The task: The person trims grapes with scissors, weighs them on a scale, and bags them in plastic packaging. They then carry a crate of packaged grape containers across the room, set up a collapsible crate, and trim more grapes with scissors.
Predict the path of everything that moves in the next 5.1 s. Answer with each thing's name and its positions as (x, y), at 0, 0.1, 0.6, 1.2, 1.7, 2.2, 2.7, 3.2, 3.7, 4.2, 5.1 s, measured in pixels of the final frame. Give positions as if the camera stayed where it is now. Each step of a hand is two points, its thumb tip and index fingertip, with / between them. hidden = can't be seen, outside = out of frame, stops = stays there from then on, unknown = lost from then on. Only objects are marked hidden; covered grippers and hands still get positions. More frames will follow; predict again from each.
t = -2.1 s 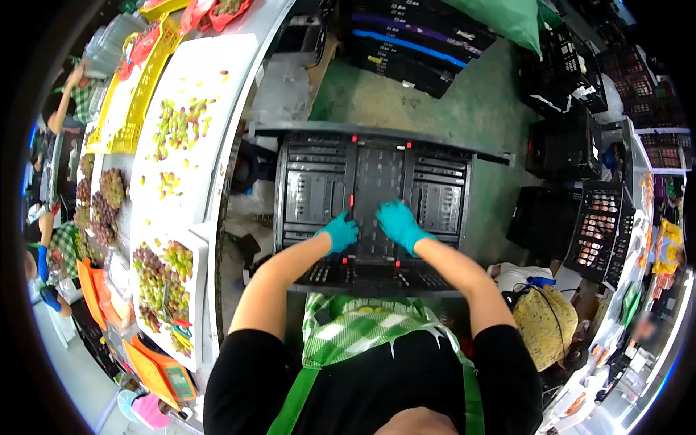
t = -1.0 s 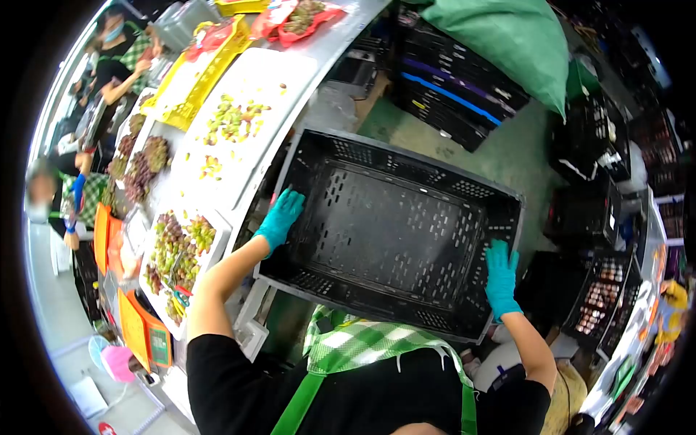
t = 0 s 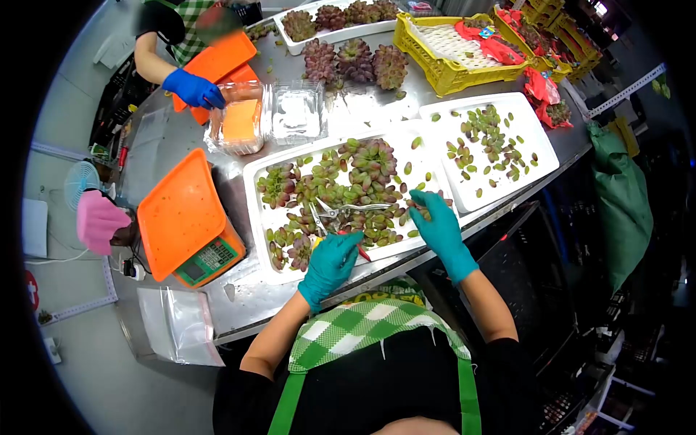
purple grape bunch: (373, 163) (373, 163) (367, 160) (350, 152) (367, 159) (379, 175) (387, 149) (382, 161) (316, 141) (235, 191) (215, 234)
left hand: (354, 253)/(359, 237) (349, 243)/(352, 227) (336, 220)/(337, 204) (318, 233)/(318, 218) (298, 247)/(298, 233) (288, 232)/(287, 218) (291, 242)/(291, 228) (293, 241)/(293, 227) (275, 253)/(274, 240) (233, 264)/(228, 249) (186, 233)/(189, 220)
right hand: (412, 211)/(414, 193) (403, 185)/(404, 169) (385, 155)/(383, 152) (362, 141)/(365, 147) (382, 150)/(385, 159) (388, 162)/(395, 162) (392, 142)/(401, 143) (388, 153)/(394, 154) (301, 148)/(288, 131) (219, 186)/(207, 189) (222, 214)/(204, 228)

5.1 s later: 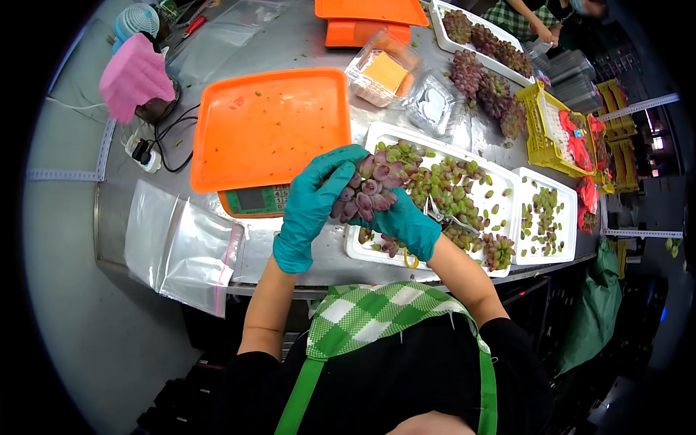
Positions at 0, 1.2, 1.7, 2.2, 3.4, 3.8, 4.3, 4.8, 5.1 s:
purple grape bunch: (367, 187) (450, 235) (391, 233) (393, 215) (401, 221) (380, 194) (268, 128) (267, 121) (269, 118)
yellow-handled scissors: (412, 252) (412, 252) (412, 252) (421, 237) (454, 243) (457, 245) (467, 259) (506, 285) (505, 281)
left hand: (349, 168)/(357, 155) (456, 199)/(452, 188) (421, 241)/(422, 204) (378, 189)/(410, 177) (396, 193)/(420, 194) (364, 171)/(397, 169) (256, 109)/(281, 107) (261, 110)/(259, 104) (234, 121)/(226, 107)
right hand: (383, 169)/(351, 170) (479, 231)/(458, 218) (459, 225)/(443, 226) (417, 252)/(434, 226) (461, 253)/(459, 230) (456, 258)/(463, 234) (467, 263)/(474, 247) (506, 290)/(514, 282) (505, 287)/(512, 280)

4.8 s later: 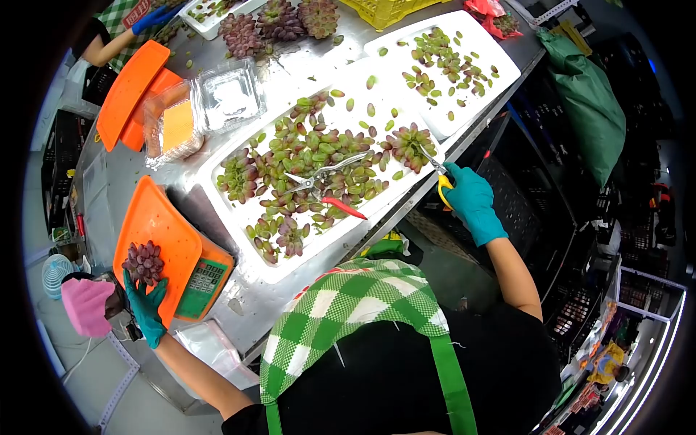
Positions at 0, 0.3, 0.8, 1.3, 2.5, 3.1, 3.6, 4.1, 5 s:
green grape bunch: (410, 147) (410, 147) (356, 149) (260, 208) (160, 231) stops
yellow-handled scissors: (442, 176) (439, 173) (410, 183) (312, 231) (176, 243) (335, 177) (257, 182) (248, 176) (253, 175)
left hand: (128, 274)/(130, 264) (123, 302)/(117, 293) (240, 224)/(257, 207) (202, 221)/(219, 192) (202, 283)/(213, 258) (228, 264)/(244, 244) (233, 263)/(245, 246) (238, 266)/(247, 252) (237, 271)/(246, 257)
right hand: (444, 183)/(448, 166) (442, 179)/(447, 164) (405, 192)/(402, 170) (311, 222)/(289, 244) (189, 239)/(175, 224) (340, 182)/(334, 157) (271, 181)/(259, 166) (256, 167)/(257, 161) (263, 169)/(258, 160)

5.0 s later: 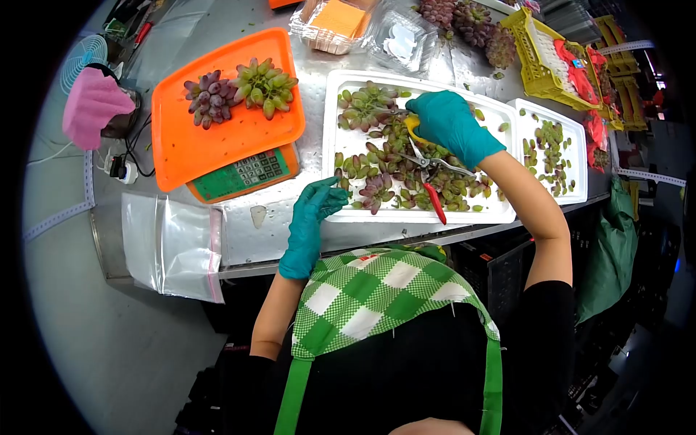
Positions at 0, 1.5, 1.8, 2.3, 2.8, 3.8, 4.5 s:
green and red grape bunch: (368, 108) (368, 108) (368, 108) (368, 108) (361, 106) (351, 190) (374, 198)
yellow-handled scissors: (411, 122) (411, 127) (406, 119) (409, 121) (405, 122) (399, 200) (413, 214)
left hand: (322, 187)/(336, 180) (334, 192)/(345, 189) (334, 192)/(344, 189) (333, 193)/(343, 189) (333, 192)/(343, 189) (326, 172)/(356, 161) (358, 178)/(387, 174)
right hand: (417, 124)/(415, 112) (423, 137)/(419, 116) (417, 126)/(414, 111) (418, 129)/(408, 106) (412, 130)/(400, 105) (409, 207)/(397, 184) (422, 221)/(416, 201)

